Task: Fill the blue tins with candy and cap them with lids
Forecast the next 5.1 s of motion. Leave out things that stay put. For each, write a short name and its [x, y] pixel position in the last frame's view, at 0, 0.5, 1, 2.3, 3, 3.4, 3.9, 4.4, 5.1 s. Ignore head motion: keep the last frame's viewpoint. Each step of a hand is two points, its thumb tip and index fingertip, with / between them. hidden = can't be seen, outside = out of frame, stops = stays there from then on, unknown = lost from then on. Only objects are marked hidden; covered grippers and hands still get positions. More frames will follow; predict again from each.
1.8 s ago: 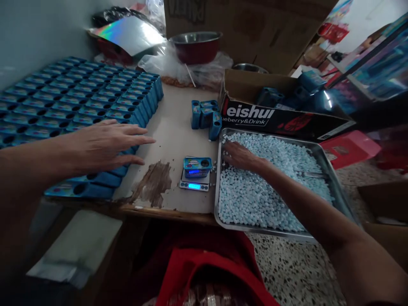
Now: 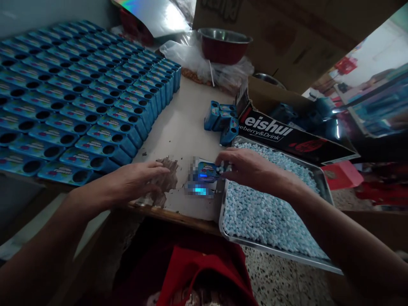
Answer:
blue candy tin: [207, 172] [207, 172] [207, 172] [207, 172] [207, 172] [209, 172] [245, 179] [210, 171] [211, 172]
handful of blue-white candies: hidden hidden hidden [262, 183] [246, 167] [245, 175] [246, 182] [241, 183] [242, 177]
right hand: [226, 173]/[219, 168] [241, 161]/[240, 162] [241, 193]/[236, 181] [259, 184]/[252, 182] [244, 163]/[240, 162] [250, 169]/[244, 168] [252, 170]/[249, 172] [244, 183]/[243, 169] [241, 171]/[241, 167]

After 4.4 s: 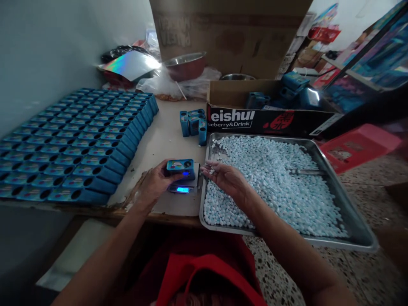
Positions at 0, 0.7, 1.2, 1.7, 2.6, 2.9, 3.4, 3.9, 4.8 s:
blue candy tin: [180, 169] [182, 170] [182, 170] [190, 170] [113, 185] [111, 199] [102, 198] stops
blue candy tin: [185, 122] [185, 122] [185, 122] [185, 122] [185, 122] [185, 122] [185, 122] [182, 126] [181, 165]
handful of blue-white candies: [211, 173] [207, 166] [197, 163] [201, 152] hidden hidden hidden hidden hidden
left hand: [185, 173]/[180, 163] [136, 191]/[131, 179] [139, 186]/[136, 174] [185, 178]/[188, 162] [98, 187]/[117, 179] [88, 203]/[120, 191] unknown
right hand: [213, 172]/[210, 160] [204, 162]/[204, 158] [192, 158]/[195, 160] [198, 154]/[200, 154] [226, 160]/[224, 159] [203, 136]/[202, 136] [183, 122]/[182, 119] [185, 123]/[183, 119] [190, 162]/[195, 160]

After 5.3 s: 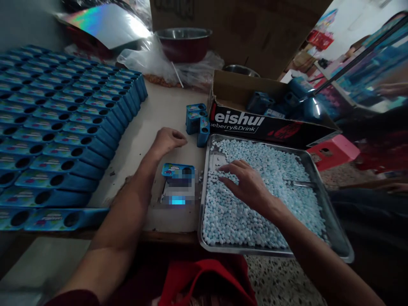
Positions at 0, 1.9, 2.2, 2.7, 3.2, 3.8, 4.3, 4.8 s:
left hand: [185, 142]/[184, 141] [209, 198]/[212, 163] [210, 189]/[207, 162] [202, 186]/[203, 174] [197, 185]/[196, 187] [242, 168]/[230, 173] [186, 199]/[191, 195] [182, 193]/[185, 189]
right hand: [222, 177]/[219, 172] [231, 173]/[229, 170] [237, 170]/[235, 167] [239, 171]/[236, 170] [234, 172]/[233, 172] [240, 169]/[240, 170] [212, 181]/[207, 179] unknown

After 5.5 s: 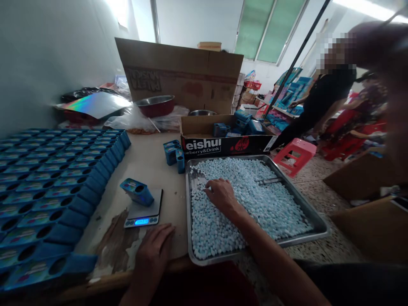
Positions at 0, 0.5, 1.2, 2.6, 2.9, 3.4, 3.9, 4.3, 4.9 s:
blue candy tin: [137, 192] [137, 192] [137, 192] [137, 192] [141, 194] [157, 204] stops
small silver digital scale: [144, 212] [144, 212] [144, 212] [144, 212] [144, 212] [139, 215] [162, 220] [159, 221] [159, 221]
handful of blue-white candies: hidden hidden [213, 191] [220, 183] [216, 189] [218, 187] [194, 192] [180, 183] [171, 182]
left hand: [171, 236]/[174, 230] [172, 237]/[175, 233] [175, 236]/[176, 234] [150, 202]/[111, 190] [157, 195]/[125, 183] [152, 217]/[109, 207] [172, 225]/[137, 208] [153, 235]/[123, 217] [138, 232]/[128, 218]
right hand: [206, 192]/[207, 192] [205, 194]/[206, 195] [213, 193]/[211, 191] [218, 180]/[219, 178] [211, 182]/[212, 183] [215, 180]/[217, 178] [189, 198]/[191, 198] [178, 193]/[179, 193] [164, 188]/[167, 185]

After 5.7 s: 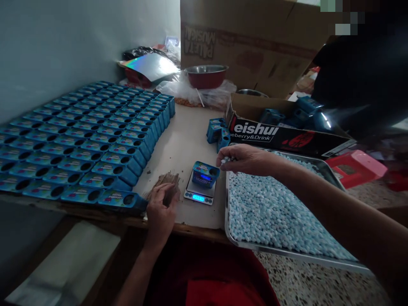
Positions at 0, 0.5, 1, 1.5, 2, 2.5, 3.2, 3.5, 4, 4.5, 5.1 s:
handful of blue-white candies: [226, 160] [218, 163] [216, 164] hidden hidden hidden hidden hidden hidden hidden hidden
left hand: [178, 192]/[175, 186] [179, 192]/[176, 186] [179, 192]/[176, 187] [180, 192]/[177, 188] [179, 192]/[177, 188] [179, 192]/[177, 188] [179, 192]/[176, 187] [179, 192]/[176, 187] [179, 192]/[176, 188] [179, 193]/[176, 188] [203, 182]/[206, 167]
right hand: [223, 169]/[219, 168] [220, 167]/[215, 172] [220, 169]/[211, 170] [234, 161]/[235, 162] [219, 170]/[218, 173] [227, 166]/[219, 166] [221, 165]/[214, 167] [219, 168]/[212, 171] [243, 181]/[239, 179] [249, 188]/[246, 190] [234, 172]/[231, 171]

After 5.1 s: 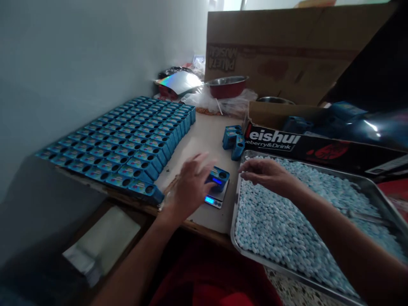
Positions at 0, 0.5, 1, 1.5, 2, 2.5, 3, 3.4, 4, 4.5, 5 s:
blue candy tin: [218, 178] [155, 180] stops
blue candy tin: [229, 139] [229, 139] [229, 139] [223, 139] [216, 177] [217, 178] [217, 178] [217, 178] [171, 168] [164, 169] [164, 169]
left hand: [212, 183]/[215, 169] [158, 179]/[168, 171] [203, 160]/[207, 151] [224, 139]/[220, 132] [210, 182]/[203, 164] [195, 184]/[189, 171] [201, 184]/[195, 171] [203, 185]/[198, 172] [173, 169]/[182, 161] [239, 157]/[237, 140] [229, 145]/[239, 142]
right hand: [242, 176]/[240, 176] [265, 192]/[262, 191] [274, 186]/[271, 185] [291, 183]/[288, 181] [253, 179]/[251, 175] [265, 194]/[266, 195] [263, 184]/[264, 187] [233, 173]/[236, 174] [255, 184]/[258, 192] [267, 189]/[265, 190] [275, 194]/[270, 192]

